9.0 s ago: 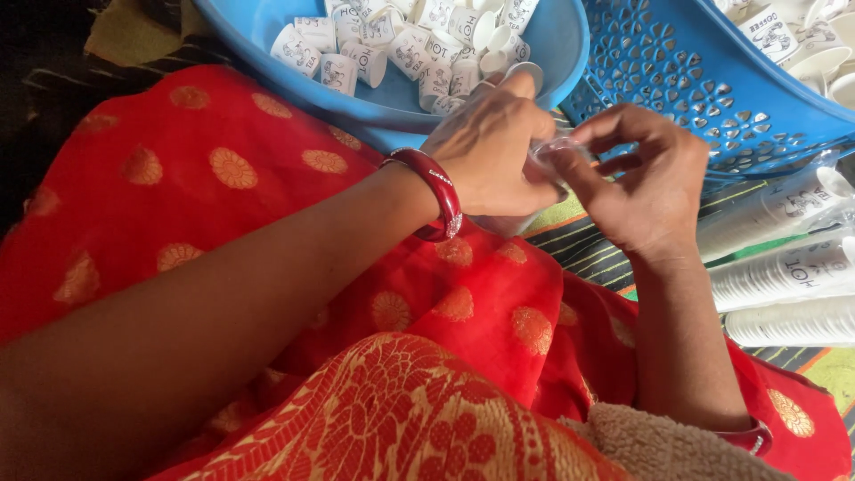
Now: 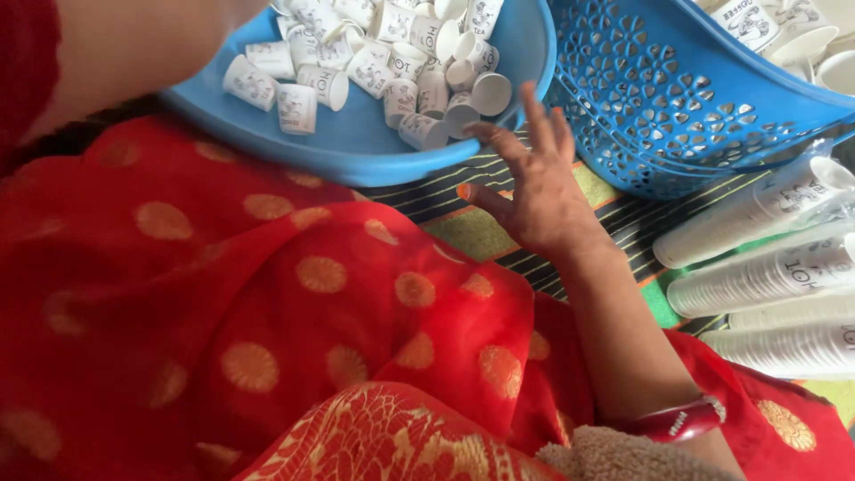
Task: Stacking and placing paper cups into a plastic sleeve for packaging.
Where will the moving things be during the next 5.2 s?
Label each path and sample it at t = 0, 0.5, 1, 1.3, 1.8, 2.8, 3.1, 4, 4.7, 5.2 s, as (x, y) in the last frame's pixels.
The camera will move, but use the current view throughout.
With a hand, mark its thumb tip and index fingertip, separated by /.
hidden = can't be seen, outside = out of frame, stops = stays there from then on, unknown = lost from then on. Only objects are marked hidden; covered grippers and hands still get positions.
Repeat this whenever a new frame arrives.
round blue plastic basin: hidden (325, 94) (372, 79) (323, 73) (327, 95) stops
short stack of printed white paper cups: hidden hidden hidden hidden (488, 136) (506, 149) (508, 143) (505, 126) (500, 117) (500, 117)
white printed paper cup: hidden hidden hidden hidden hidden hidden hidden (459, 94) (472, 86) (481, 94)
right hand: (464, 189)/(474, 127) (481, 219)/(460, 192) (467, 159)/(455, 135) (465, 162)/(471, 131) (470, 179)/(544, 77) (525, 128)/(514, 146) (527, 121)/(514, 119) (513, 133)/(500, 118) (488, 144)/(540, 103) (481, 148)/(532, 107)

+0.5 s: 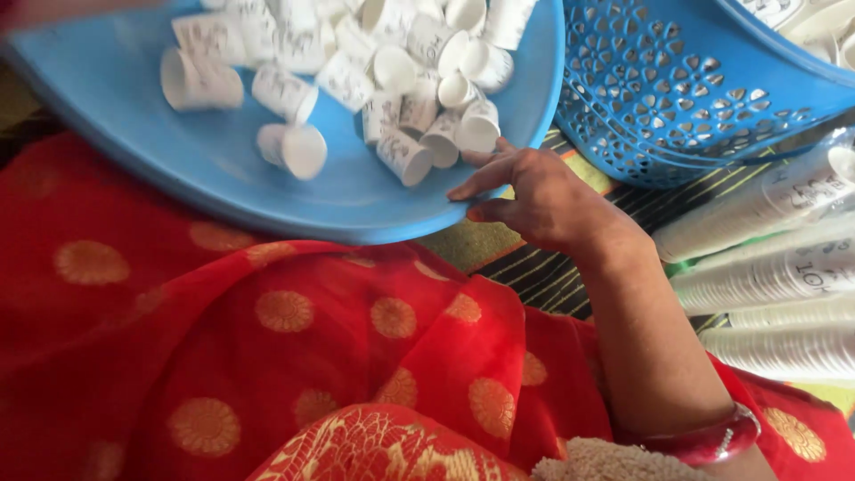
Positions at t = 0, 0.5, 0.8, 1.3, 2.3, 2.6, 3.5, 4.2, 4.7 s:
round blue plastic basin: (307, 100) (352, 84) (303, 80) (308, 102) stops
short stack of printed white paper cups: hidden hidden hidden (475, 134) (494, 147) (496, 140) (493, 124) (487, 115) (487, 115)
white printed paper cup: hidden hidden hidden hidden hidden hidden (446, 93) (458, 84) (467, 92)
right hand: (473, 218)/(451, 192) (456, 159)/(442, 135) (454, 162)/(459, 130) (460, 179)/(529, 73) (512, 125)/(503, 144) (514, 118)/(502, 116) (500, 130)/(487, 116) (476, 143)/(527, 99) (469, 147)/(519, 104)

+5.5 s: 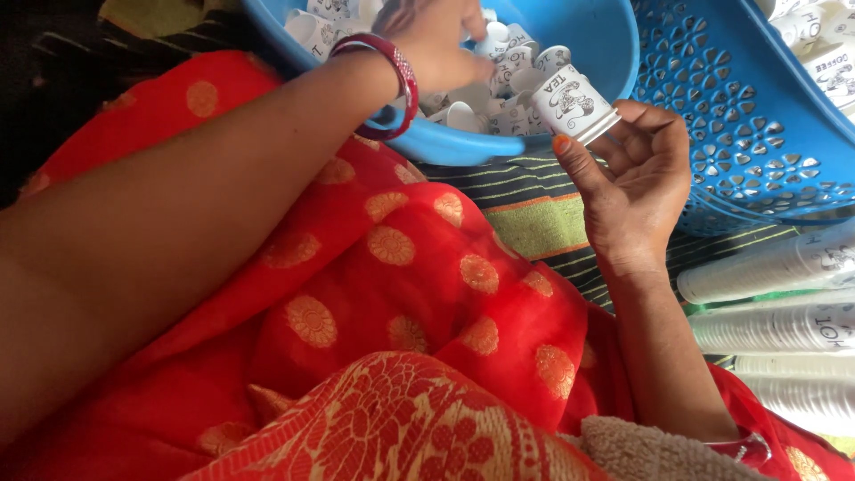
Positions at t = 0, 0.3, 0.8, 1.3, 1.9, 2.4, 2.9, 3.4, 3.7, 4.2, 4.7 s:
short stack of printed white paper cups: (576, 107) (570, 109) (561, 113) (543, 121) (536, 125) (533, 126) (534, 127) (544, 123) stops
white printed paper cup: (570, 102) (565, 104) (556, 107) (538, 117) (530, 121) (527, 122) (529, 124) (538, 119) stops
white printed paper cup: hidden hidden hidden hidden hidden hidden hidden hidden (466, 68) (501, 71) (505, 77)
left hand: (503, 71)/(482, 44) (451, 127)/(457, 89) (477, 61)/(464, 50) (482, 70)/(456, 68) (482, 146)/(492, 111) (483, 147)/(484, 128) (468, 151)/(476, 127) (490, 95)/(473, 80) (481, 29)/(456, 45) (517, 37)/(496, 45) (523, 41)/(503, 47)
right hand: (562, 143)/(621, 112) (559, 145)/(618, 113) (551, 151)/(607, 115) (533, 158)/(589, 116) (528, 162)/(581, 120) (526, 163)/(577, 121) (527, 166)/(578, 122) (533, 161)/(587, 120) stops

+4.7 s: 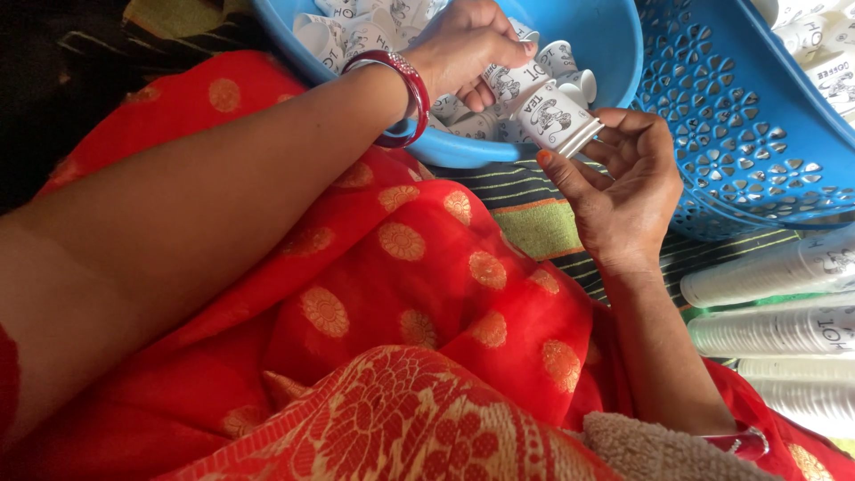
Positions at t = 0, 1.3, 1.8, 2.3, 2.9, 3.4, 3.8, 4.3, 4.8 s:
short stack of printed white paper cups: (558, 120) (557, 124) (559, 125) (559, 127) (561, 131) (565, 129) (571, 127) stops
white printed paper cup: (516, 80) (549, 116) (551, 117) (551, 119) (553, 124) (557, 120) (563, 118) (564, 117) hidden
white printed paper cup: hidden hidden hidden hidden hidden hidden hidden (534, 72) (546, 99)
left hand: (535, 45)/(515, 51) (479, 138)/(478, 133) (484, 129)/(486, 126) (513, 127)/(514, 124) (529, 114)/(528, 116) (518, 100)/(519, 100) (517, 92)/(521, 92) (502, 88)/(522, 79) (507, 98)/(558, 57)

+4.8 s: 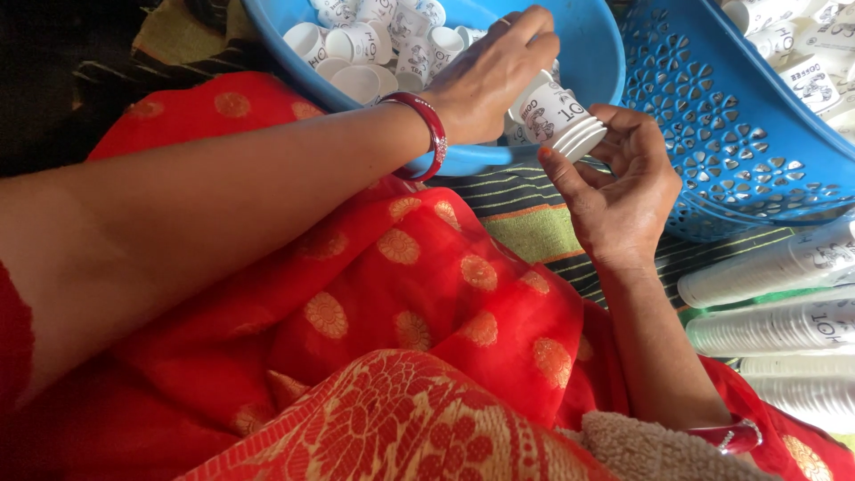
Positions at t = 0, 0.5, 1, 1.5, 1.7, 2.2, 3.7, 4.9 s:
short stack of printed white paper cups: (565, 124) (571, 126) (566, 124) (566, 125) (565, 126) (565, 129) (618, 130) (602, 136)
white printed paper cup: (537, 100) (549, 105) (557, 113) (557, 114) (555, 115) (556, 120) hidden hidden
white printed paper cup: hidden hidden hidden hidden hidden (519, 93) (604, 120) (590, 127)
left hand: (499, 101)/(546, 59) (518, 104)/(575, 86) (502, 122)/(558, 55) (474, 136)/(483, 111) (483, 134)/(496, 77) (499, 111)/(522, 65) (415, 107)/(414, 103) (526, 61)/(536, 67)
right hand: (546, 154)/(593, 118) (548, 150)/(600, 117) (551, 152)/(598, 119) (549, 153)/(597, 120) (548, 156)/(596, 120) (550, 152)/(595, 121) (653, 129)/(636, 124) (636, 135)/(619, 127)

